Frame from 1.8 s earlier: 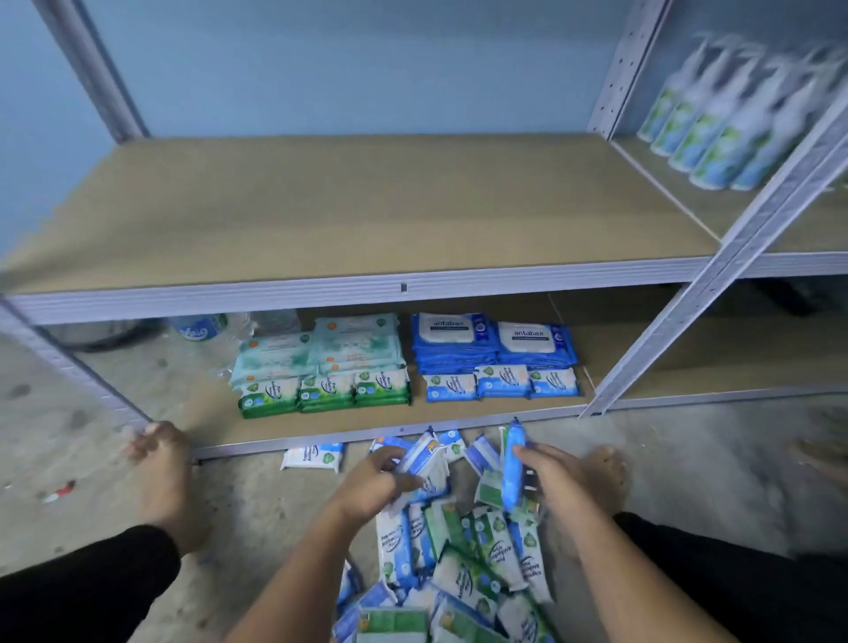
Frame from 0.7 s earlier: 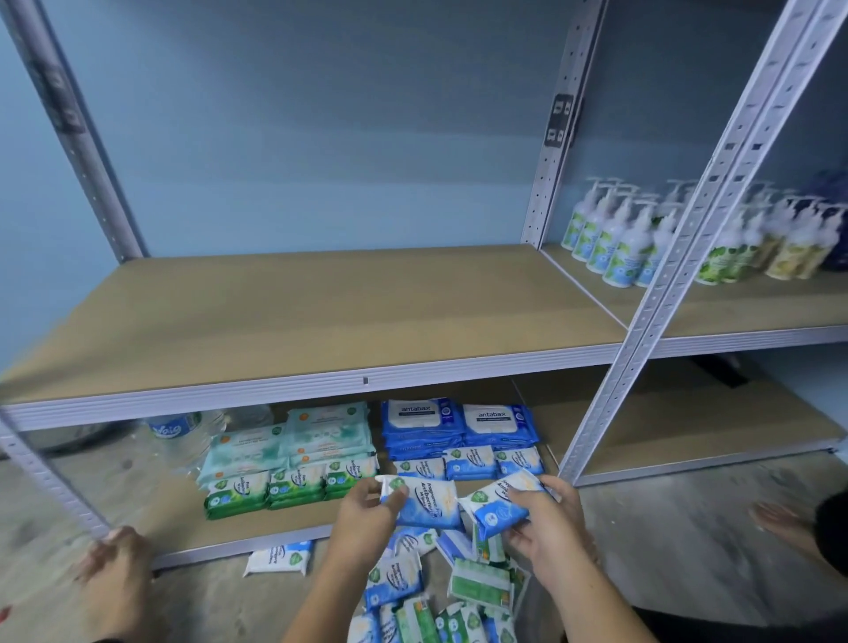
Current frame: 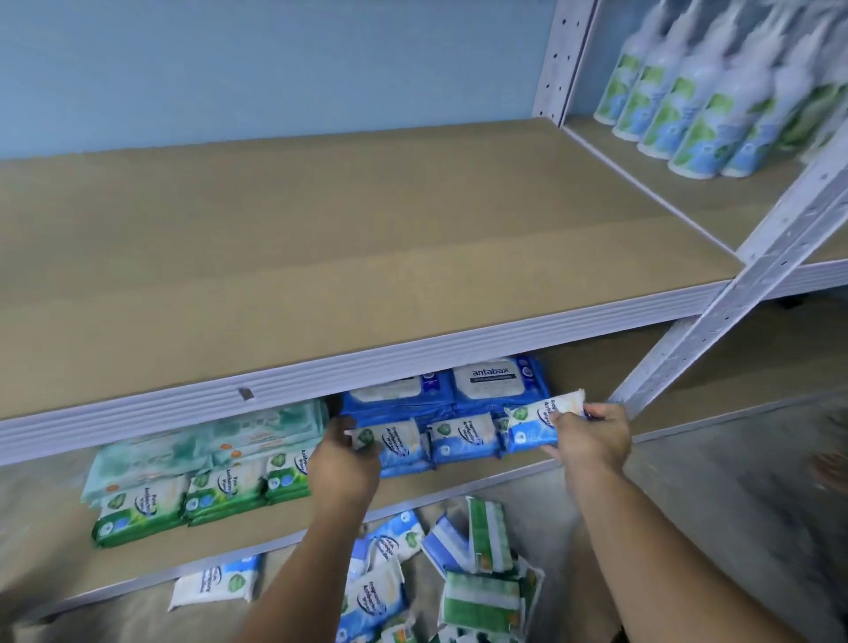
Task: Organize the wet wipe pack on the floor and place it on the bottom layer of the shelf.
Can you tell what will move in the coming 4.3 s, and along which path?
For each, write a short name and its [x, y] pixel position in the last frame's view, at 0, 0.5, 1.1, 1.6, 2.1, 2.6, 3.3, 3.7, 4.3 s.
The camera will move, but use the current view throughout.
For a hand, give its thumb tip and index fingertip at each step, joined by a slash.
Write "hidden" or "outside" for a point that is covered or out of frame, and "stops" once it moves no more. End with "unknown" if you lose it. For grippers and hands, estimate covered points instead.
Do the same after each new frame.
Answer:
blue and white wipe pack: [543, 420] [528, 424] stops
green and white wipe pack: [481, 605] [481, 605] [481, 605] [481, 605] [481, 605] [466, 603] [456, 603] outside outside
left hand: [377, 439]/[359, 420] [380, 451]/[365, 439] [381, 447]/[367, 434] [347, 540]/[346, 505] outside outside outside outside outside
right hand: [549, 416]/[577, 410] [542, 421]/[556, 406] [525, 441]/[542, 423] [478, 523]/[493, 498] outside/[490, 619] [476, 638]/[470, 569] [456, 637]/[467, 587] outside outside

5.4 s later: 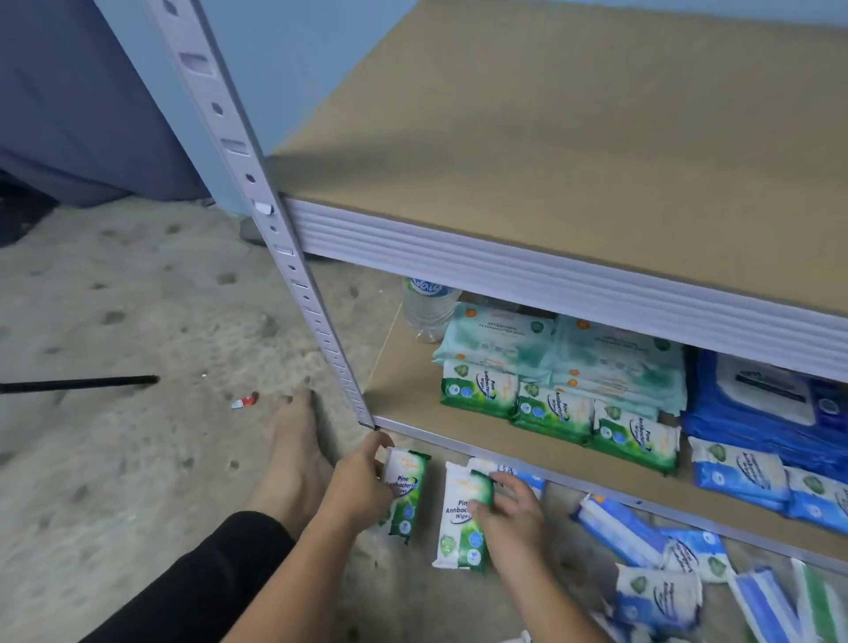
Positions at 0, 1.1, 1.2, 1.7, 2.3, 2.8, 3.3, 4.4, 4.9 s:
blue and white wipe pack: [510, 477] [526, 497] [542, 521] [558, 546] stops
green and white wipe pack: [464, 517] [442, 488] [442, 493] [441, 513] stops
green and white wipe pack: hidden hidden hidden outside outside outside outside outside [384, 630]
left hand: [395, 488]/[394, 452] [447, 528]/[451, 505] [452, 534]/[452, 505] [463, 621]/[461, 594] outside outside outside outside [407, 620]/[379, 537]
right hand: [470, 508]/[484, 480] [543, 587]/[533, 525] [565, 616]/[546, 549] outside/[606, 602] outside outside outside outside outside/[598, 612]

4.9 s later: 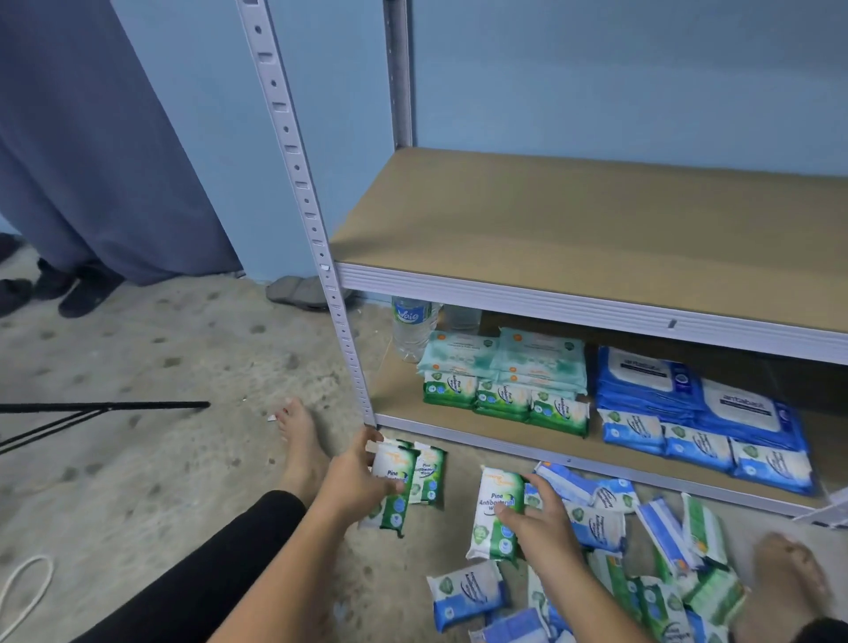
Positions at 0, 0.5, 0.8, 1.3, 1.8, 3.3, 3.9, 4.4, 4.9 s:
green and white wipe pack: [390, 487] [392, 448] [391, 457] stops
green and white wipe pack: [497, 514] [435, 462] [424, 468] stops
green and white wipe pack: [611, 578] [611, 578] [611, 578] [611, 578] [611, 578] [611, 578] [607, 575] [614, 584] [550, 558]
green and white wipe pack: [661, 609] [661, 609] [661, 609] [661, 609] [661, 609] [661, 609] [665, 623] [688, 617] [657, 553]
left hand: [403, 490]/[385, 447] [397, 449]/[386, 422] [394, 458]/[385, 432] [392, 457]/[385, 428] [391, 459]/[384, 429] [604, 595]/[575, 571] [647, 596]/[589, 557] [633, 600]/[606, 571] [559, 561]/[577, 557]
right hand: [498, 512]/[513, 482] [435, 459]/[449, 435] [426, 464]/[436, 440] [432, 469]/[441, 445] [432, 464]/[448, 443] outside outside/[695, 639] outside [665, 590]/[677, 569]

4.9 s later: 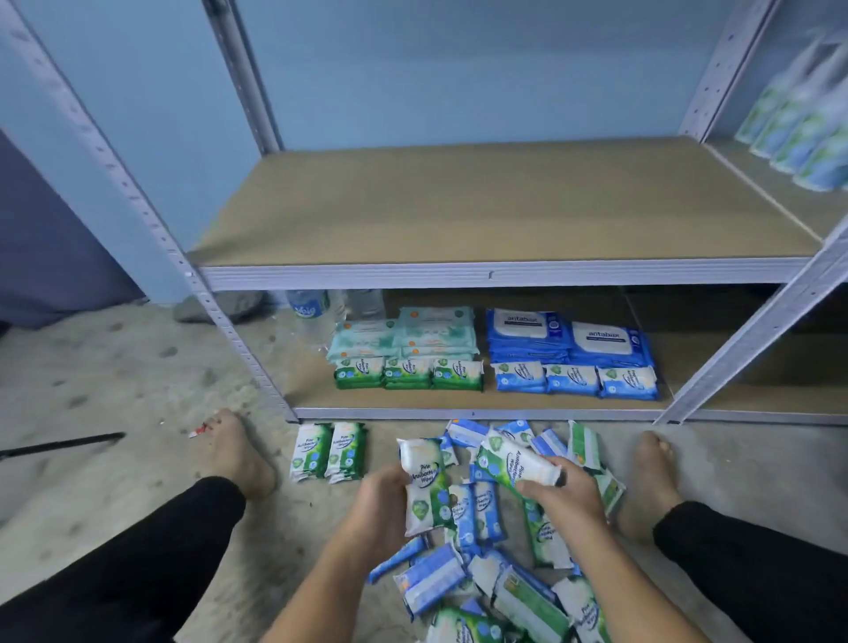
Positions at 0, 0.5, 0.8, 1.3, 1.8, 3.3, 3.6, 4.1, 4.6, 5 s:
green and white wipe pack: [424, 485] [369, 475] [331, 485] [307, 504] [301, 516] stops
green and white wipe pack: [515, 463] [468, 463] [409, 475] [349, 507] [337, 514] stops
green and white wipe pack: [529, 606] [529, 606] [529, 606] [529, 606] [529, 606] [529, 606] [529, 606] [548, 623] [543, 604] [477, 551]
green and white wipe pack: [582, 610] [582, 610] [582, 610] [582, 610] [582, 610] [582, 610] [582, 610] [577, 598] [576, 597] [534, 548]
left hand: [421, 482]/[445, 479] [360, 454]/[376, 465] [335, 473]/[322, 431] [306, 501]/[301, 472] [297, 512]/[298, 487] [439, 542]/[438, 525] [481, 573]/[480, 544] [514, 603]/[546, 569] [511, 600]/[535, 569] [476, 575]/[479, 554]
right hand: [520, 489]/[530, 471] [471, 443]/[484, 418] [412, 471]/[422, 439] [350, 509]/[363, 481] [337, 515]/[347, 488] [620, 602]/[617, 591] [612, 614]/[605, 599] [579, 628]/[587, 590] [578, 638]/[590, 606] [536, 574]/[546, 533]

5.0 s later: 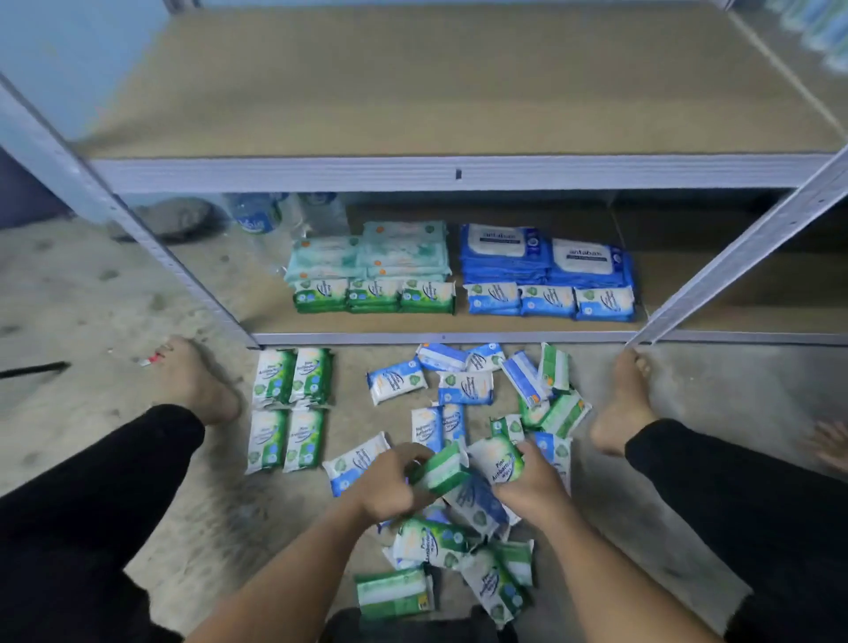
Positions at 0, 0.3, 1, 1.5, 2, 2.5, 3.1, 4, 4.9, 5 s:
green and white wipe pack: [439, 472] [325, 451] [249, 436] [260, 430] [266, 436] [272, 437] [266, 422] [263, 437] stops
green and white wipe pack: [497, 467] [409, 437] [333, 436] [302, 436] stops
left hand: [437, 495]/[441, 474] [327, 466]/[347, 436] [245, 441]/[242, 421] [243, 426]/[244, 394] [249, 435]/[259, 400] [249, 440]/[260, 402] [279, 433]/[269, 400] [475, 395]/[478, 380] [493, 443]/[510, 418] [490, 436]/[502, 406]
right hand: [497, 490]/[510, 452] [405, 456]/[422, 402] [331, 440]/[335, 403] [300, 441]/[313, 414] [298, 434]/[309, 411] [301, 435]/[309, 411] [368, 427]/[380, 412] [575, 391]/[578, 386] [547, 360]/[559, 363] [550, 365]/[561, 367]

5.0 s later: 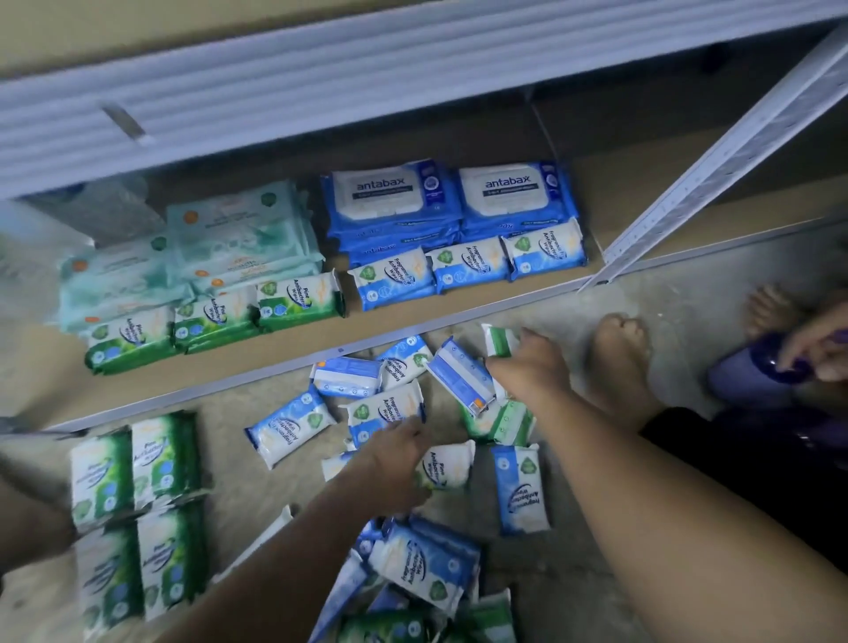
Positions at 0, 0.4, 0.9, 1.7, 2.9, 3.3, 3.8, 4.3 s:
green and white wipe pack: [445, 465] [364, 465] [226, 609] [162, 554] [211, 439] [228, 432] [233, 431] [222, 433]
green and white wipe pack: [500, 347] [457, 449] [386, 595] [320, 471] [310, 438] [273, 422] stops
left hand: [429, 485]/[439, 432] [379, 524]/[350, 471] outside/[185, 539] [163, 581]/[126, 512] [201, 448]/[188, 396] [209, 443]/[203, 390] [197, 440]/[200, 391] [228, 489]/[228, 460]
right hand: [490, 360]/[505, 356] [452, 448]/[449, 437] outside/[372, 507] [349, 451]/[330, 422] [313, 421]/[315, 395] [276, 404]/[276, 380] [277, 403]/[283, 375] [363, 449]/[361, 433]

